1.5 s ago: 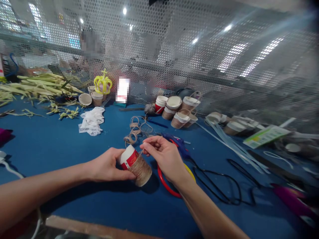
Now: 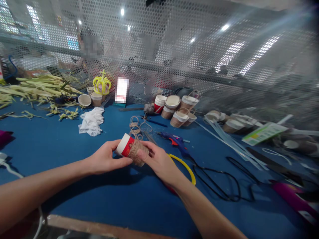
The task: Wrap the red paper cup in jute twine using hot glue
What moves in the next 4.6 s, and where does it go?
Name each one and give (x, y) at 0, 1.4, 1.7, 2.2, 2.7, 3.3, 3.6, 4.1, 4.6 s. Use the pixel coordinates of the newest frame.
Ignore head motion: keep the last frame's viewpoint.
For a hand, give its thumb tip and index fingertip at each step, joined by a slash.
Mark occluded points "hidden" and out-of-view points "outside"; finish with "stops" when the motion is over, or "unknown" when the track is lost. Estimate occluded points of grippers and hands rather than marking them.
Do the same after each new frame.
red paper cup partly wrapped in twine: (133, 149) (132, 151) (131, 149) (131, 151) (133, 163) (130, 167) (128, 157) (127, 154) (127, 151)
blue hot glue gun: (177, 143) (177, 143) (177, 143) (177, 143) (177, 143) (177, 143) (177, 143) (176, 138) (167, 152)
loose jute twine strand: (137, 131) (136, 132) (136, 131) (136, 130) (135, 132) (129, 133) (133, 130) stops
left hand: (132, 160)/(132, 153) (129, 159)/(133, 154) (132, 158)/(134, 151) (133, 158)/(133, 155) (134, 166)/(131, 165) (132, 149)/(126, 166) (130, 140)/(130, 156) (127, 138)/(129, 155) (126, 139)/(126, 155)
right hand: (137, 149)/(135, 142) (138, 147)/(135, 145) (133, 154)/(136, 142) (130, 159)/(131, 142) (133, 149)/(134, 152) (115, 132)/(121, 140) (166, 118)/(170, 126) (176, 144)/(181, 145) (156, 159)/(157, 166)

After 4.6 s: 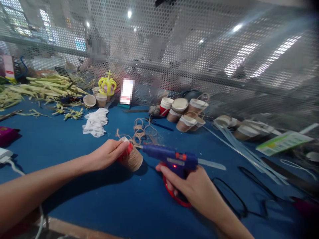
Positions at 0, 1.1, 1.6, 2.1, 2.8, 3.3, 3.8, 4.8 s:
blue hot glue gun: (174, 160) (164, 173) (165, 174) (166, 173) (169, 167) (171, 167) (165, 175) (163, 177)
left hand: (130, 142)/(130, 159) (130, 144)/(131, 160) (129, 144)/(127, 162) (129, 145)/(126, 161) (128, 148)/(121, 161) (128, 150)/(125, 163) (128, 146)/(128, 161) (128, 146)/(124, 162)
right hand: (161, 167)/(163, 174) (161, 176)/(156, 181) (160, 177)/(157, 181) (161, 176)/(158, 181) (164, 177)/(157, 173) (166, 179)/(156, 179) (160, 177)/(156, 183) (159, 179)/(157, 187)

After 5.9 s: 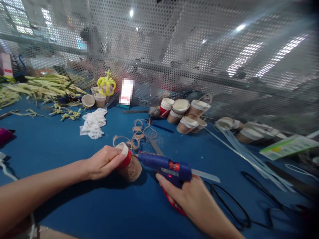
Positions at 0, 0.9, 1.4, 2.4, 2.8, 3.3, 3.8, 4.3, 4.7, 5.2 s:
red paper cup partly wrapped in twine: (129, 164) (129, 164) (129, 164) (132, 172) (134, 178) (135, 179) (134, 179) (134, 181) (135, 164) (131, 157)
blue hot glue gun: (168, 167) (192, 147) (186, 144) (191, 153) stops
loose jute twine strand: (137, 135) (137, 135) (137, 135) (136, 141) (137, 143) (138, 143) (138, 143) (138, 141) (139, 137) (139, 134)
left hand: (124, 155)/(122, 168) (124, 153)/(117, 166) (126, 154)/(117, 166) (131, 152)/(129, 168) (130, 156)/(124, 175) (128, 161)/(115, 177) (128, 160)/(116, 177) (128, 165)/(116, 180) (125, 153)/(131, 164) (124, 137)/(126, 152)
right hand: (157, 177)/(162, 184) (180, 151)/(185, 161) (182, 142)/(189, 154) (138, 143)/(138, 151) (141, 147)/(141, 157) (139, 152)/(139, 161) (140, 152)/(141, 161) (137, 154)/(139, 163) (137, 164)/(134, 149) (129, 168)/(133, 142)

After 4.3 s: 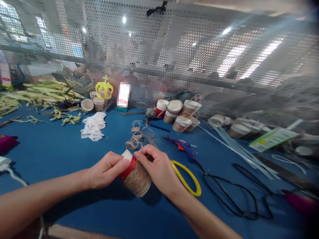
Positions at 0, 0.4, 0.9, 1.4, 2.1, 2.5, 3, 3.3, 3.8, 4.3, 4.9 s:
red paper cup partly wrapped in twine: (135, 175) (135, 161) (131, 155) (130, 162) (129, 159) (128, 158) (124, 160) (122, 158) (124, 158) (124, 162) (125, 163)
blue hot glue gun: (184, 146) (184, 146) (184, 146) (184, 146) (182, 145) (187, 129) (163, 168) (156, 175) (153, 178) (158, 174) (160, 173)
loose jute twine strand: (137, 141) (138, 136) (137, 134) (136, 137) stops
left hand: (129, 161)/(119, 176) (126, 151)/(132, 161) (124, 137)/(126, 151) (132, 151)/(131, 158) (128, 150)/(127, 163) (127, 147)/(128, 159) (127, 145)/(124, 156) (126, 144)/(126, 155) (127, 144)/(125, 155) (128, 145)/(128, 159) (129, 146)/(129, 161)
right hand: (137, 151)/(139, 160) (137, 160)/(133, 148) (130, 166)/(133, 141) (127, 177)/(127, 147) (182, 147)/(186, 152) (186, 140)/(186, 140) (153, 176)/(151, 175) (152, 181)/(152, 185) (149, 181)/(152, 185) (152, 178)/(153, 182) (153, 180)/(155, 186)

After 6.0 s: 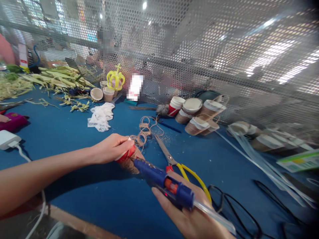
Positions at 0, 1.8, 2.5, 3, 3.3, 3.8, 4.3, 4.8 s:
blue hot glue gun: (164, 183) (172, 176) (177, 172) (176, 172) (177, 173) (177, 173) (177, 176) (176, 168)
left hand: (135, 141)/(133, 157) (135, 143)/(135, 158) (132, 146)/(129, 160) (132, 147)/(126, 161) (133, 147)/(125, 161) (133, 147)/(129, 161) (133, 148)/(130, 162) (132, 149)/(120, 159)
right hand: (158, 186)/(160, 191) (161, 177)/(160, 182) (161, 178)/(161, 183) (162, 177)/(163, 182) (162, 178)/(161, 180) (162, 179)/(164, 185) (161, 181)/(160, 184) (160, 176)/(164, 183)

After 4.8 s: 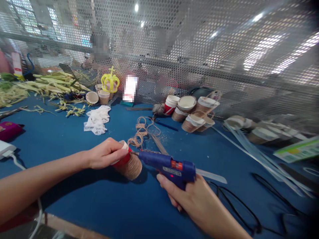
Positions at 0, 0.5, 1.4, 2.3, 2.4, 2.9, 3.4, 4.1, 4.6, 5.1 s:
red paper cup partly wrapped in twine: (128, 163) (128, 163) (128, 158) (130, 162) (131, 160) (133, 160) (138, 168) (135, 168) (132, 170) (132, 169)
blue hot glue gun: (170, 167) (171, 169) (155, 188) (182, 149) (194, 141) (187, 141) (191, 148) stops
loose jute twine strand: (140, 133) (140, 133) (140, 133) (140, 133) (140, 133) (140, 133) (140, 134) (146, 141) stops
left hand: (127, 150)/(116, 161) (127, 151)/(115, 161) (129, 145)/(128, 160) (129, 148)/(123, 162) (129, 148)/(124, 162) (129, 150)/(116, 162) (132, 162)/(119, 171) (136, 147)/(134, 160) stops
right hand: (157, 176)/(161, 183) (158, 178)/(164, 187) (150, 193)/(156, 201) (169, 156)/(176, 166) (180, 145)/(186, 153) (183, 139)/(192, 151) (135, 140)/(125, 141) (152, 141)/(151, 144) (151, 144)/(151, 150) (153, 150)/(153, 157)

